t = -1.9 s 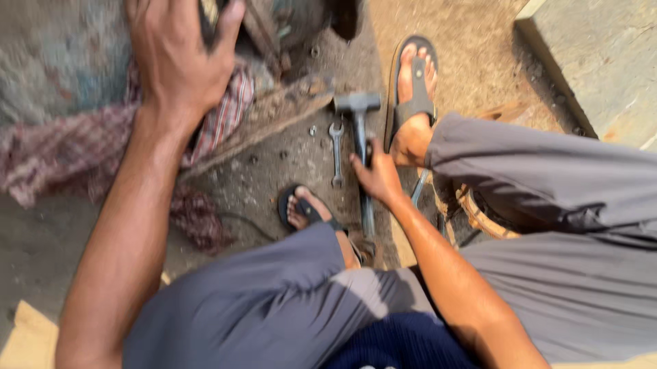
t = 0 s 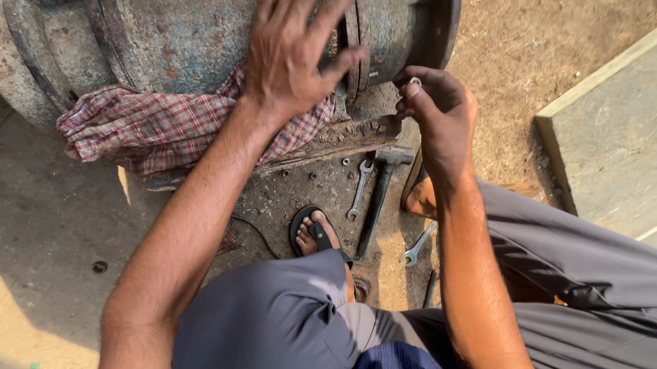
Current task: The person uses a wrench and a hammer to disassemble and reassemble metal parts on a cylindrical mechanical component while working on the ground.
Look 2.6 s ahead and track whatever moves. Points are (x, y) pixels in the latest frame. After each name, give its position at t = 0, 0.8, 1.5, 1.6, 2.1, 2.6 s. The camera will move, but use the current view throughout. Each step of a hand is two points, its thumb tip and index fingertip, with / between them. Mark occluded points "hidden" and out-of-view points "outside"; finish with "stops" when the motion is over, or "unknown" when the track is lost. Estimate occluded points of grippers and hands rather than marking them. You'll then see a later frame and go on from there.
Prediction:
steel hex nut: (414, 84) (410, 87) (384, 68) stops
left hand: (361, 59)/outside (361, 53)/(374, 32) (329, 28)/outside stops
right hand: (410, 85)/(409, 72) (418, 92)/(406, 79) (391, 72)/(388, 69) (390, 71)/(389, 69) (393, 70)/(390, 68) (394, 62)/(393, 65)

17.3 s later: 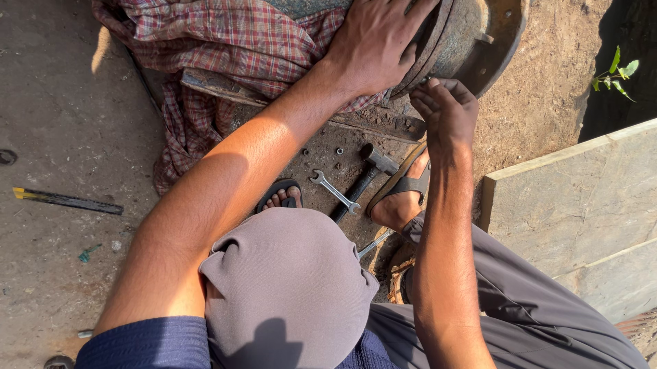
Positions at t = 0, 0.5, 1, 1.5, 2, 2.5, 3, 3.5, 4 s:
steel hex nut: (428, 80) hidden hidden hidden hidden (430, 83) (429, 77) (350, 88) (350, 88)
right hand: (435, 79)/(431, 80) (434, 79)/(429, 83) (435, 77)/(424, 89) (438, 61)/(431, 70) (438, 77)/(428, 82) (435, 81)/(423, 82) (435, 74)/(432, 79) (371, 83)/(379, 88) (453, 37)/(467, 25)

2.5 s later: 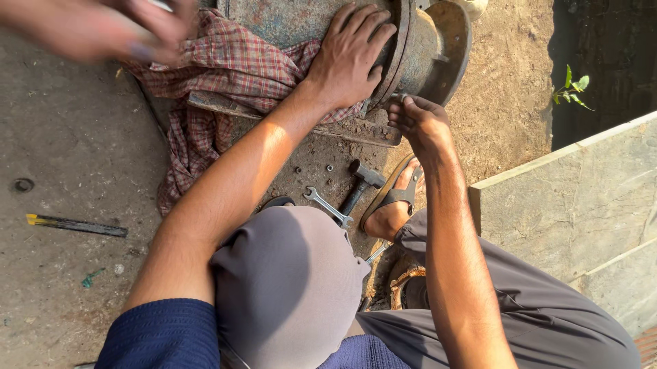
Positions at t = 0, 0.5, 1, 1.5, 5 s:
steel hex nut: (403, 98) (402, 93) (333, 101) stops
left hand: (375, 64)/(387, 21) (380, 69)/(374, 65) (366, 38)/(377, 21) (376, 45)/(371, 46) unknown
right hand: (408, 97)/(398, 99) (407, 91)/(406, 96) (350, 97)/(358, 101) (413, 55)/(422, 44) (433, 122)/(433, 118)

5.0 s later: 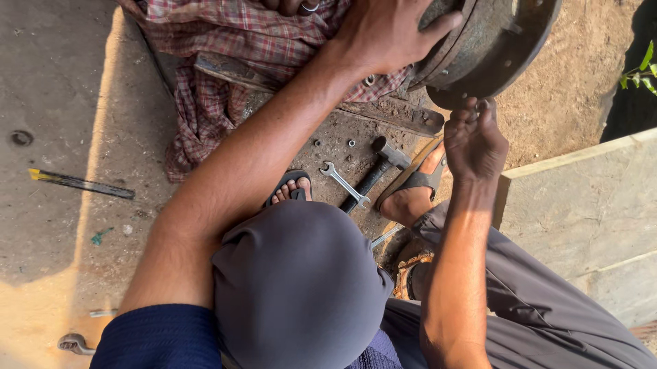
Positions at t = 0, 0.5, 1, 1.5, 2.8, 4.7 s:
small silver open-ended wrench: (345, 184) (345, 184) (345, 184) (345, 184) (345, 184) (489, 133)
steel hex nut: hidden (451, 70) (451, 72) (453, 65) (448, 71) (437, 78)
right hand: (482, 111)/(483, 105) (458, 70)/(453, 72) (458, 73)/(452, 74) (460, 66)/(453, 73) (463, 70)/(453, 70) (469, 145)/(471, 131)

